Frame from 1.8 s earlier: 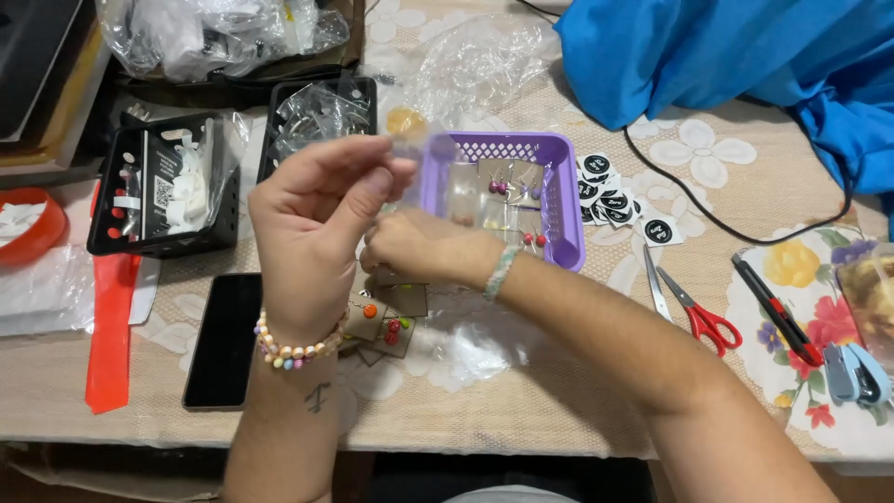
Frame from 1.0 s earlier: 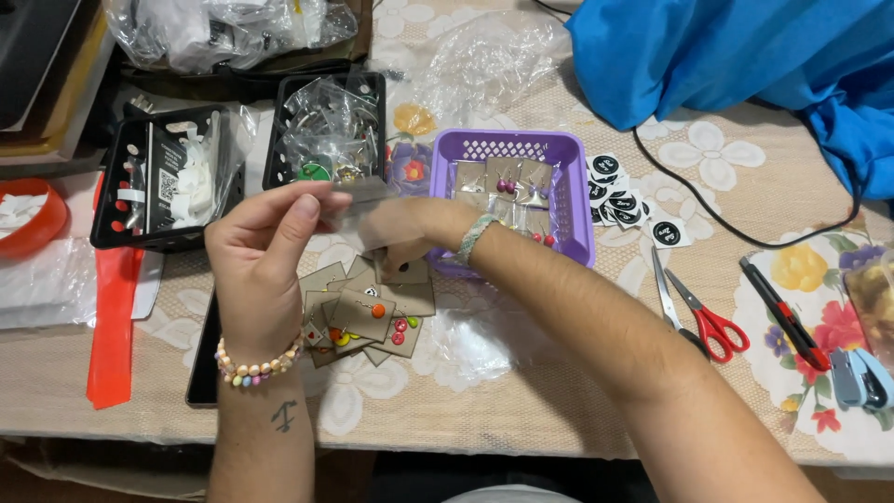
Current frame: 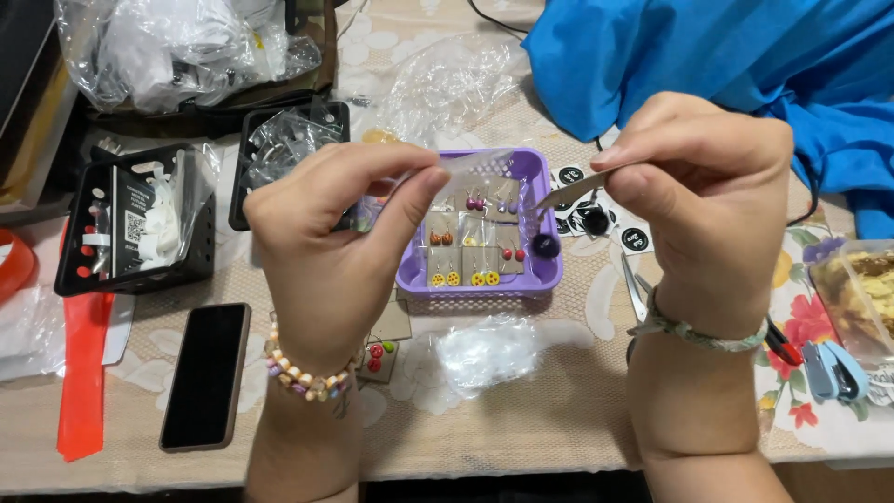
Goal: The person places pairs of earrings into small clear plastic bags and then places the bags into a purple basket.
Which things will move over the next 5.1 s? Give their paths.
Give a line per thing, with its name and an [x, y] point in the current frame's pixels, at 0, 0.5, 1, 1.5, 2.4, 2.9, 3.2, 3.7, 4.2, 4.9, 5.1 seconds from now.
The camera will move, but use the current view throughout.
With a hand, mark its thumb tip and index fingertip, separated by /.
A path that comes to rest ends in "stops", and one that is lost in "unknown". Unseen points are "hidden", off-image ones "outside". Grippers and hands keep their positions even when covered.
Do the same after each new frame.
small clear plastic bag: [472, 182] [488, 199] [482, 216] [557, 214] [575, 242] [569, 251] [560, 256] [550, 253] [538, 278] [527, 243] [527, 242]
card with dark blue bead earrings: [570, 198] [536, 235] [508, 244] [695, 272] [673, 272] [616, 253] [624, 233] [604, 233] [602, 249] [568, 178] [565, 177]
left hand: [439, 165]/[431, 160] [459, 188]/[453, 171] [475, 197]/[486, 177] [529, 231]/[517, 212] [539, 262]/[537, 242] [555, 279]/[557, 249] [550, 280]/[556, 248] [552, 268]/[559, 235] [569, 303]/[558, 245] [516, 211]/[524, 196] [519, 210]/[521, 197]
right hand: [615, 176]/[607, 157] [562, 219]/[576, 207] [527, 230]/[527, 217] [804, 263]/[798, 232] [791, 274]/[786, 231] [692, 230]/[695, 208] [681, 213]/[695, 186] [637, 204]/[660, 189] [650, 219]/[651, 191] [605, 149]/[620, 139] [599, 145]/[612, 139]

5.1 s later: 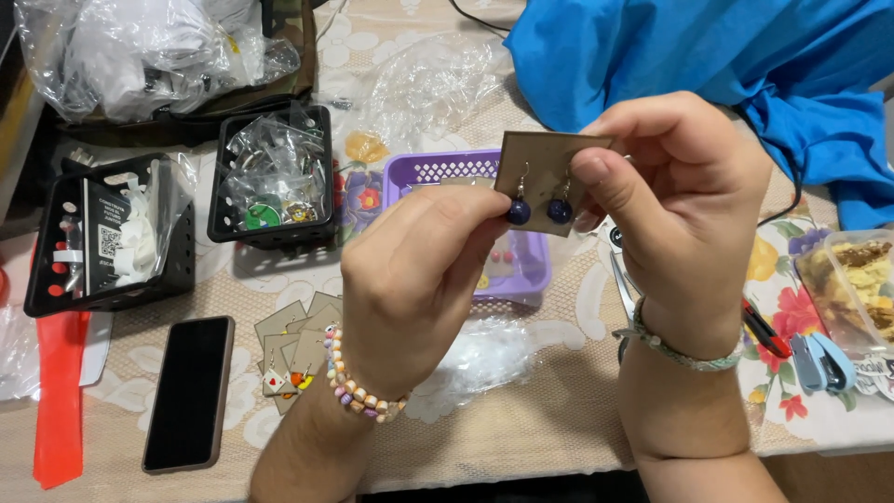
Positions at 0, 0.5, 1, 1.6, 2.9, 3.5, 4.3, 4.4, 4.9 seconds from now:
small clear plastic bag: [510, 251] [507, 244] [503, 249] [501, 237] [494, 248] [494, 306] [486, 286] stops
card with dark blue bead earrings: [548, 182] [555, 166] [547, 181] [539, 180] [539, 235] [554, 323] [548, 295] stops
left hand: [501, 218]/[502, 205] [490, 216]/[486, 207] [497, 222]/[485, 205] [494, 216]/[502, 222] [512, 254]/[473, 219] [548, 404]/[557, 257] [552, 361]/[520, 247] [550, 357]/[514, 239] [545, 355]/[498, 236]
right hand: [581, 148]/[594, 141] [600, 130]/[607, 120] [576, 146]/[593, 130] [558, 150]/[574, 138] [550, 228]/[570, 206] [634, 264]/[601, 302] [628, 274]/[600, 293] stops

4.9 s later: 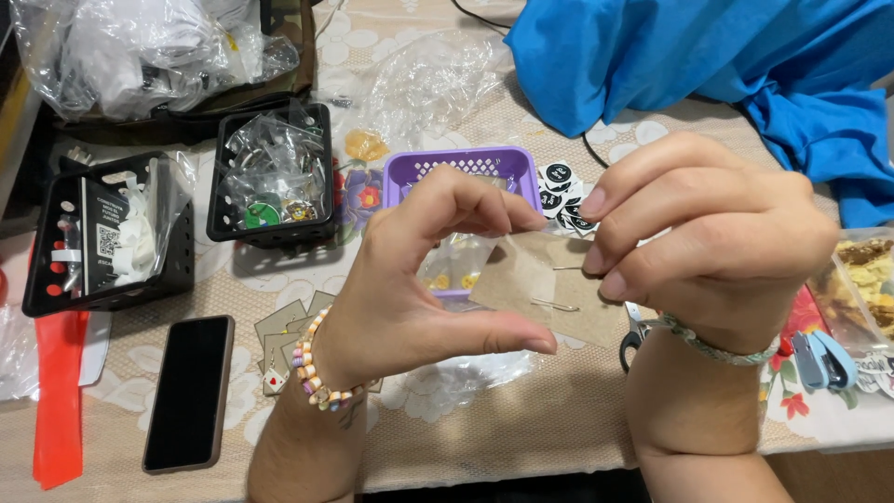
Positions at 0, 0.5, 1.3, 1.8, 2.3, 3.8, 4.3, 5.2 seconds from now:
small clear plastic bag: [486, 279] [485, 277] [481, 284] [487, 290] [489, 295] [500, 366] [503, 371] [498, 348]
card with dark blue bead earrings: [549, 289] [548, 287] [519, 290] [535, 300] [545, 301] [549, 340] [550, 343] [556, 334]
left hand: [548, 356]/[500, 236] [548, 351]/[497, 233] [540, 354]/[505, 249] [545, 379]/[532, 242] [537, 352]/[548, 263] [527, 304]/[527, 320] [524, 315]/[536, 317] [520, 339]/[527, 349]
right hand: [633, 272]/[609, 289] [633, 272]/[612, 287] [582, 279]/[568, 278] [607, 285]/[578, 292] [616, 284]/[586, 284] [585, 292]/[577, 300] [614, 291]/[562, 330] [632, 324]/[569, 351]

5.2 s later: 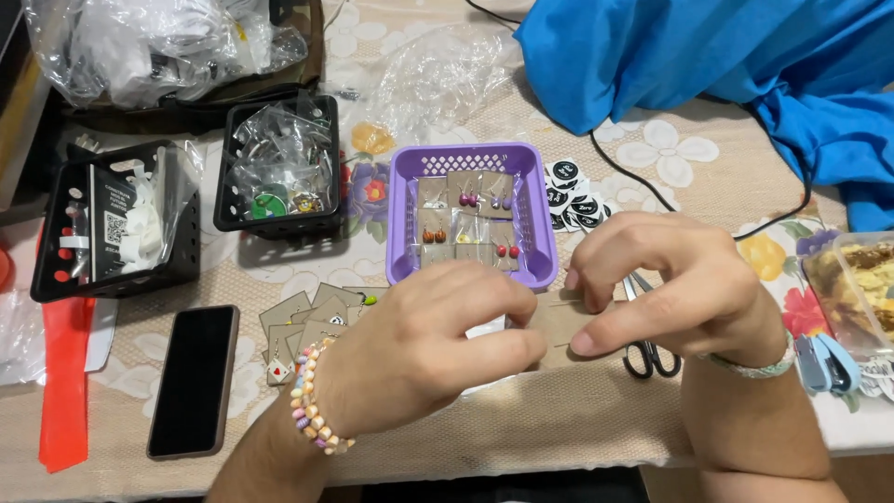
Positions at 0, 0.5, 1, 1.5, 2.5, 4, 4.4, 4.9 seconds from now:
small clear plastic bag: [506, 342] [484, 356] [489, 356] [496, 355] [548, 231] [504, 227] [506, 220] [497, 222]
card with dark blue bead earrings: [564, 330] [533, 350] [530, 348] [514, 351] [553, 228] [506, 237] [508, 228] [497, 226]
left hand: [527, 334]/[534, 344] [531, 312]/[543, 311] [524, 296]/[522, 300] [525, 310]/[537, 302] [517, 258]/[535, 238] [481, 209]/[494, 205] [483, 220]/[491, 191] [485, 215]/[493, 201]
right hand: [643, 321]/[577, 347] [585, 332]/[575, 335] [583, 364]/[605, 362] [579, 335]/[558, 331] [600, 219]/[605, 202] [537, 217]/[539, 225] [544, 202]/[545, 200] [514, 220]/[518, 198]

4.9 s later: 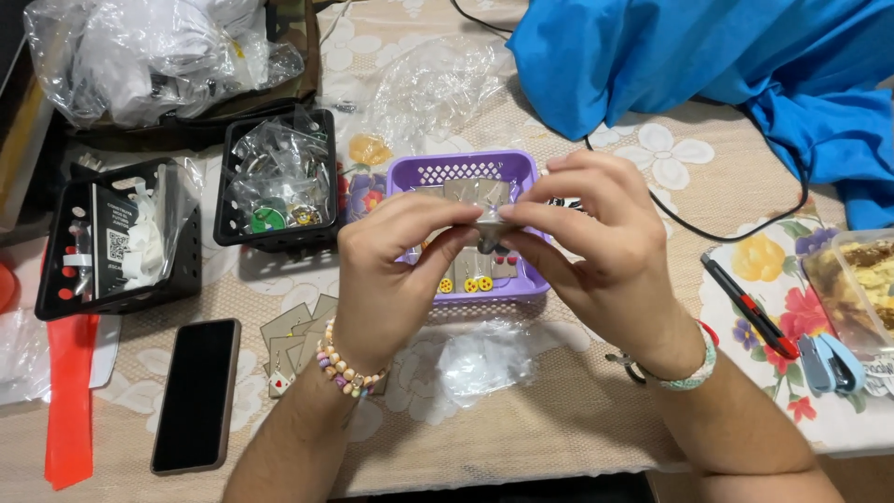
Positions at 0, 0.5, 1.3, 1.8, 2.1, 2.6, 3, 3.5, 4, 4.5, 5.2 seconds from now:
small clear plastic bag: [487, 233] [491, 246] [502, 244] [508, 267] stops
card with dark blue bead earrings: [487, 238] [491, 249] [502, 249] [508, 269] stops
small clear plastic bag: hidden hidden hidden hidden hidden hidden hidden [458, 364] [485, 359] [478, 260] [500, 224]
left hand: [477, 227]/[484, 212] [489, 236]/[495, 226] [465, 248]/[464, 217] [452, 272]/[466, 277] [454, 278]/[461, 286] [424, 250]/[435, 247] [357, 327]/[365, 312] [429, 378]/[430, 347] [483, 368]/[479, 351] [474, 266]/[470, 260] [484, 228]/[482, 214]
right hand: [506, 231]/[508, 209] [499, 246]/[484, 224] [511, 230]/[502, 218] [511, 255]/[507, 249] [516, 257]/[518, 250] [515, 222]/[514, 206] [466, 381]/[462, 361] [500, 376]/[484, 356] [495, 366]/[474, 325] [507, 266]/[497, 228] [502, 245]/[508, 180]

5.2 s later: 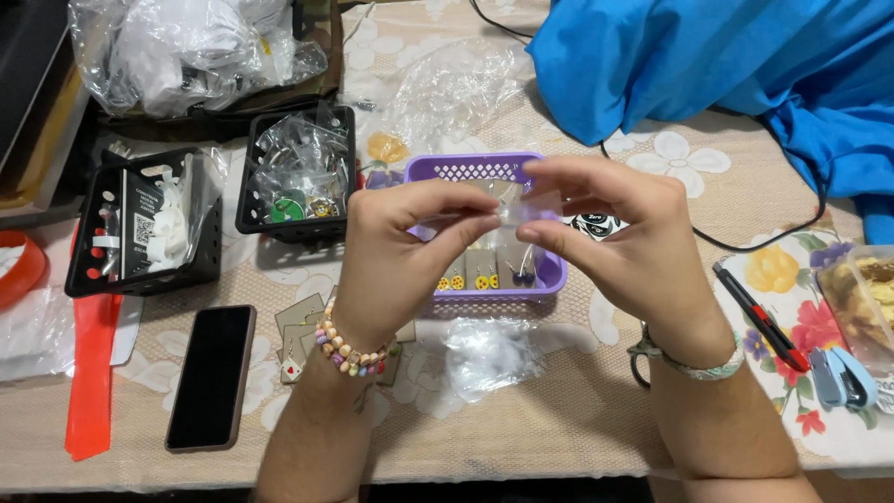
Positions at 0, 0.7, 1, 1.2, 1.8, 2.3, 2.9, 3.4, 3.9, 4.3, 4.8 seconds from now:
small clear plastic bag: [517, 212] [342, 196] [226, 210] [224, 214] [231, 201] [229, 193] [285, 192] [469, 206] [496, 212] [505, 232] [500, 242]
card with orange earrings: [340, 342] [340, 342] [340, 342] [340, 342] [341, 343] [332, 339] [377, 286] [457, 246] [502, 237] [568, 219] [546, 218]
left hand: [500, 217]/[499, 202] [297, 179]/[288, 163] [124, 184]/[137, 171] [136, 189]/[132, 175] [159, 173]/[161, 163] [158, 168]/[156, 163] [244, 162]/[240, 157] [428, 194]/[427, 183] [474, 214]/[470, 202] [493, 228]/[489, 215] [490, 246]/[487, 226]
right hand: [517, 234]/[525, 171] [380, 343]/[382, 323] [354, 330]/[349, 336] [323, 334]/[331, 315] [343, 339]/[323, 323] [336, 332]/[339, 326] [422, 271]/[419, 251] [479, 240]/[489, 235] [530, 241]/[536, 226] [651, 210]/[672, 193] [618, 211]/[646, 196]

